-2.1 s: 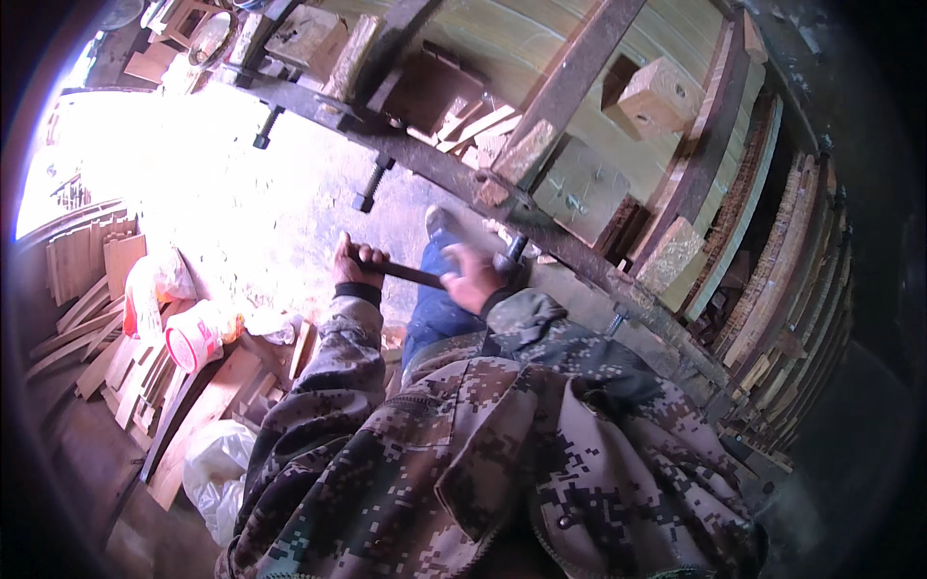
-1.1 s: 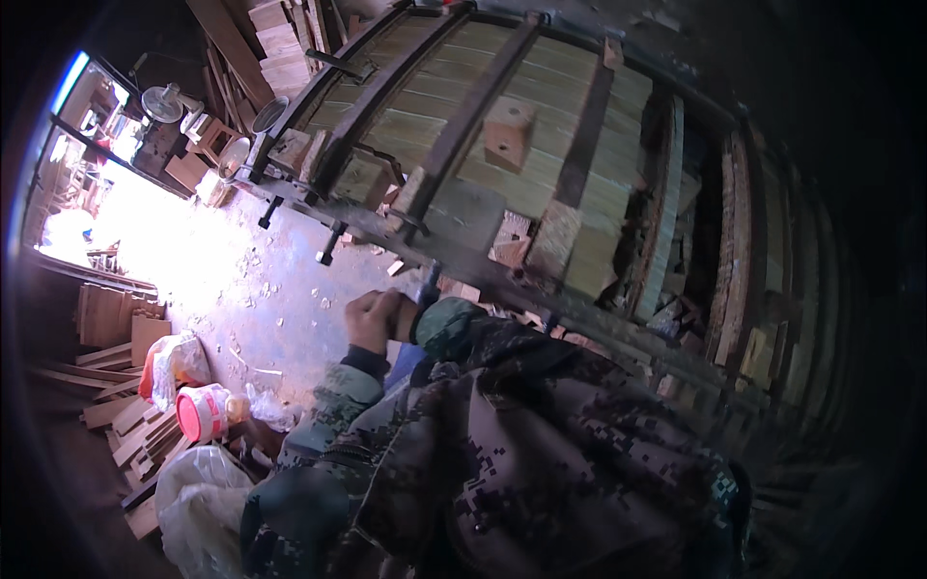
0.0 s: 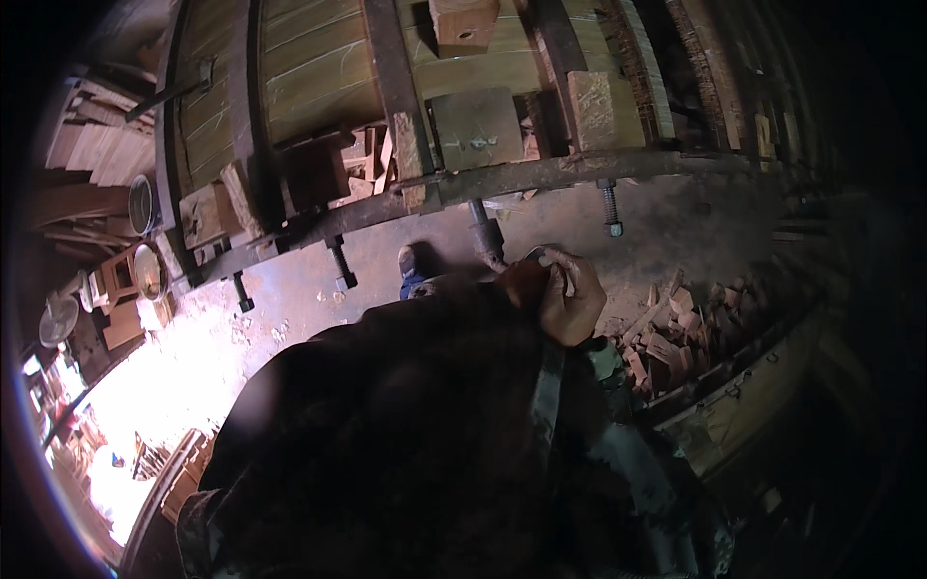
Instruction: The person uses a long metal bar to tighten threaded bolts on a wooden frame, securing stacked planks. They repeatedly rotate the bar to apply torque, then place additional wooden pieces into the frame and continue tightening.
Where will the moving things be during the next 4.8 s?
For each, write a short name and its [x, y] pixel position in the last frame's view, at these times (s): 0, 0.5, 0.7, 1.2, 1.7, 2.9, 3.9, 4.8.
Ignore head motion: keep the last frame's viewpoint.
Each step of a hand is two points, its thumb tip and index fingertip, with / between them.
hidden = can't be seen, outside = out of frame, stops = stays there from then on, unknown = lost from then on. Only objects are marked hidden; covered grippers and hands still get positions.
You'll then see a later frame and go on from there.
metal T-handle socket wrench: [507, 269] [524, 253] [520, 250] [514, 264] [542, 276] [461, 289] [491, 275] [342, 338]
threaded hex bolt: [340, 263] [340, 263] [340, 263] [340, 263] [340, 263] [340, 263] [340, 263] [363, 249]
left hand: [552, 286]/[560, 286] [594, 269]/[593, 259] [592, 253]/[588, 247] [557, 269]/[546, 263] [537, 288]/[536, 285] [384, 327]/[410, 339] [516, 308]/[510, 329] [273, 366]/[281, 368]
right hand: [558, 269]/[552, 256] [636, 237]/[634, 217] [631, 223]/[636, 205] [606, 233]/[606, 234] [556, 252]/[541, 248] [495, 271]/[499, 263] [514, 238]/[508, 240] [362, 305]/[380, 297]

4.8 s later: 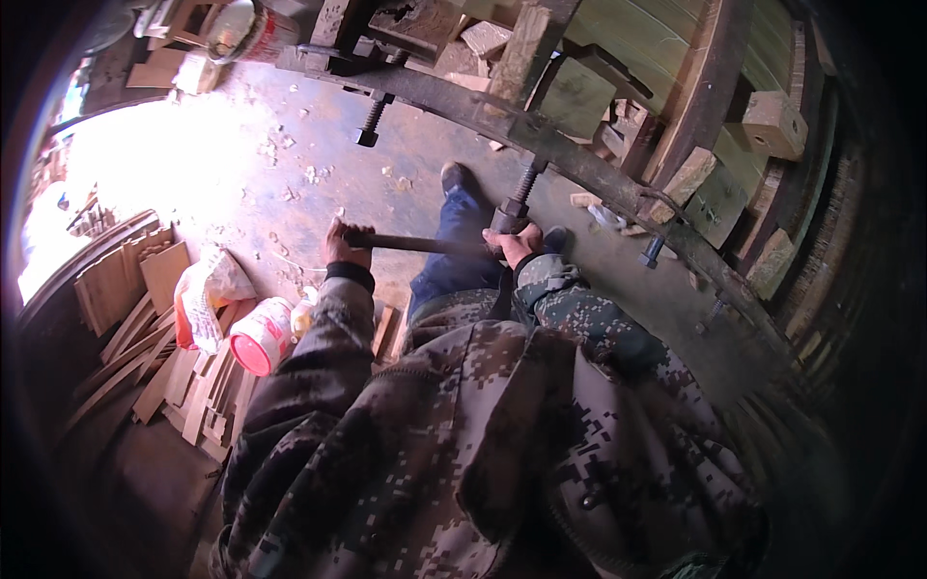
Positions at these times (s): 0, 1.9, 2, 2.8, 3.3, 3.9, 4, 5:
metal T-handle socket wrench: [442, 246] [459, 264] [447, 262] [327, 186] [307, 180] [330, 158] [327, 158] [333, 163]
threaded hex bolt: [372, 122] [372, 122] [372, 122] [399, 134] [380, 123] [393, 125] [391, 127] [375, 112]
left hand: [333, 219]/[342, 228] [403, 275]/[393, 285] [379, 261]/[372, 272] [262, 172]/[271, 179] [234, 166]/[240, 179] [270, 138]/[274, 147] [271, 137]/[270, 146] [234, 144]/[242, 149]
right hand: [488, 232]/[505, 235] [494, 242]/[488, 245] [473, 244]/[473, 247] [359, 175]/[391, 171] [359, 174]/[387, 167] [362, 154]/[402, 148] [365, 155]/[404, 141] [434, 144]/[441, 132]

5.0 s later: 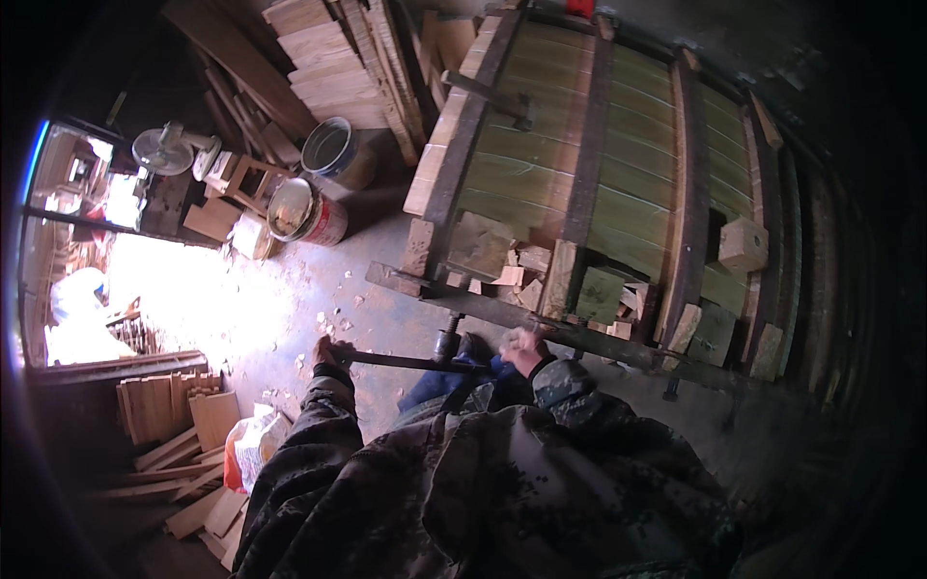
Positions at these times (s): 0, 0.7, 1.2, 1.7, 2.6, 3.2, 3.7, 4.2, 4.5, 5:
wooden-handled hatchet: [490, 97] [490, 97] [490, 97] [492, 105] [468, 107] [474, 93] [482, 39] [496, 36] [483, 64] [493, 35]
left hand: [324, 335]/[331, 340] [275, 282]/[286, 277] [152, 172]/[149, 141] [214, 59]/[212, 38] [272, 115]/[278, 114] [275, 140]/[281, 139] [274, 149]/[274, 151] [271, 159]/[273, 154] [277, 137]/[278, 138] [277, 133]/[283, 132]
right hand: [500, 348]/[503, 337] [439, 296]/[446, 290] [419, 168]/[429, 162] [505, 97]/[511, 115] [433, 137]/[439, 147] [454, 112]/[462, 123] [458, 70]/[460, 72] [471, 69]/[470, 72] [448, 93]/[452, 97] [462, 70]/[466, 76]

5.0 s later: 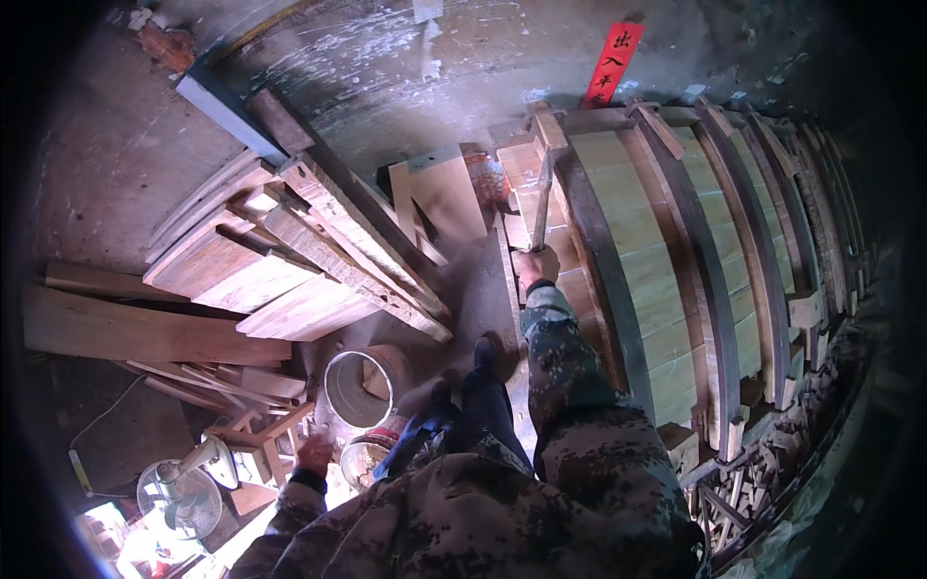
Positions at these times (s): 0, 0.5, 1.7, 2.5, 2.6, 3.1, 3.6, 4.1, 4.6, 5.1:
wooden-handled hatchet: [545, 195] [569, 351] outside [723, 576] [744, 567] [823, 474] [867, 376] [871, 312] [871, 296] [862, 305]
left hand: [327, 446]/[328, 437] [336, 470]/[332, 456] [522, 520]/[523, 510] [719, 531]/[721, 529] [736, 526]/[739, 523] [788, 450]/[789, 448] [817, 356]/[814, 345] [817, 333]/[812, 330] stops
right hand: [523, 261]/[525, 262] [522, 352]/[527, 350] outside [683, 568]/[682, 571] [704, 556]/[703, 560] [777, 476]/[778, 479] [828, 388]/[829, 385] [817, 311]/[815, 305] [801, 289]/[801, 288] [796, 292]/[795, 290]

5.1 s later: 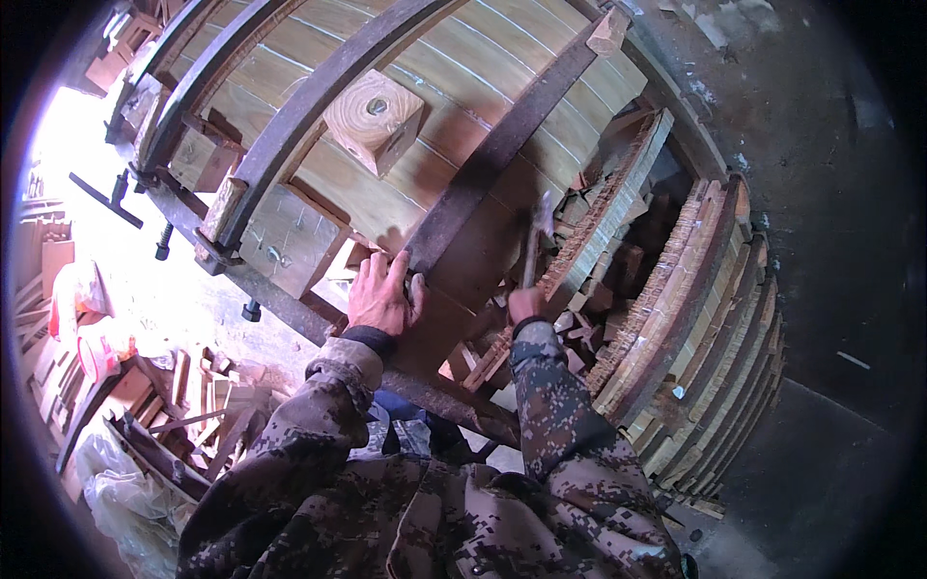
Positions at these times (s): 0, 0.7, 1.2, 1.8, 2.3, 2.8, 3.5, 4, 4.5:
wooden-handled hatchet: [536, 240] [590, 238] [593, 224] [656, 145] [642, 131] [631, 86] [618, 111] [602, 165] [440, 120]
left hand: [417, 280]/[404, 254] [423, 282]/[408, 253] [467, 216]/[449, 173] [478, 206]/[468, 158] [476, 208]/[464, 167] [470, 214]/[462, 173] [469, 219]/[464, 168] [471, 222]/[462, 181] [223, 375]/[212, 354]
right hand: [515, 290]/[520, 292] [554, 290]/[558, 296] [565, 271]/[570, 274] [605, 185]/[602, 198] [614, 151]/[619, 153] [620, 106]/[627, 103] [601, 146]/[607, 138] [567, 231]/[576, 218] [448, 146]/[453, 154]

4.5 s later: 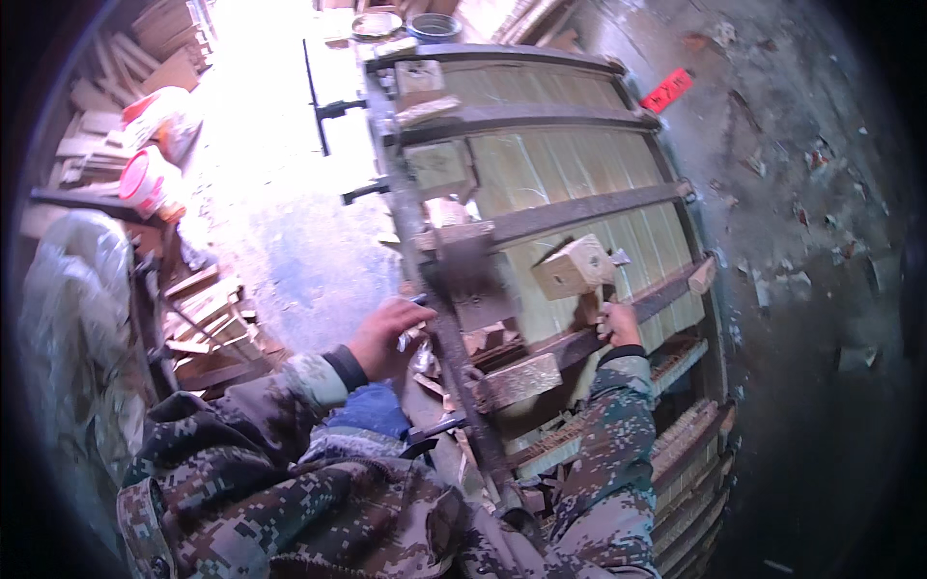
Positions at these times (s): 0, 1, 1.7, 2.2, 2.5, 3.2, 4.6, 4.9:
metal T-handle socket wrench: [316, 101] [316, 101] [313, 85] [314, 93] [315, 98] [316, 111] [287, 196] [290, 201]
wooden-handled hatchet: [607, 287] [611, 328] [611, 328] [611, 328] [611, 328] [611, 328] hidden hidden
threaded hex bolt: [352, 104] [352, 104] [352, 104] [355, 112] [354, 111] [352, 81] [351, 106] [351, 106]
left hand: [420, 338]/[432, 318] [273, 105]/[275, 106] [274, 63]/[282, 74] [304, 54]/[316, 61] [305, 42]/[317, 49] [301, 45]/[315, 63] [284, 110]/[281, 107] [279, 130]/[286, 134]
right hand: [603, 304]/[601, 310] [371, 211]/[377, 200] [289, 60]/[294, 59] [295, 54]/[295, 68] [299, 50]/[302, 62] [286, 52]/[290, 56] [312, 221]/[315, 207] [325, 241]/[326, 235]

